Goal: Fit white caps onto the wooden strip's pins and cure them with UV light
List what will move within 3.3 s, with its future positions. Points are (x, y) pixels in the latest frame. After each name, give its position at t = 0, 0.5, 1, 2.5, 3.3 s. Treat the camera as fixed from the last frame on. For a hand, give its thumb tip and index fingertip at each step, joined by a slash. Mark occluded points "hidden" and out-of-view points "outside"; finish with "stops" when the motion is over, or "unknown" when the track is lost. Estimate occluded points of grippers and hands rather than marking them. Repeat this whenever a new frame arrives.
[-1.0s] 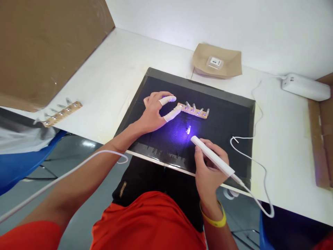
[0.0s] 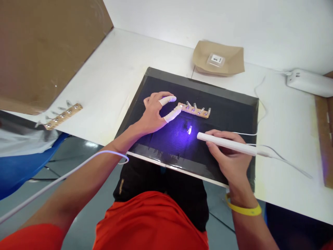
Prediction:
white UV light pen: (227, 144) (225, 133) (223, 133) (221, 134) (227, 134)
left hand: (177, 108)/(177, 102) (178, 108)/(176, 101) (177, 108)/(177, 101) (173, 102)/(173, 97) (171, 98)/(170, 96)
right hand: (207, 141)/(215, 137) (206, 134)/(212, 129) (203, 134)/(210, 129) (203, 137)/(208, 131) (208, 134)/(214, 129)

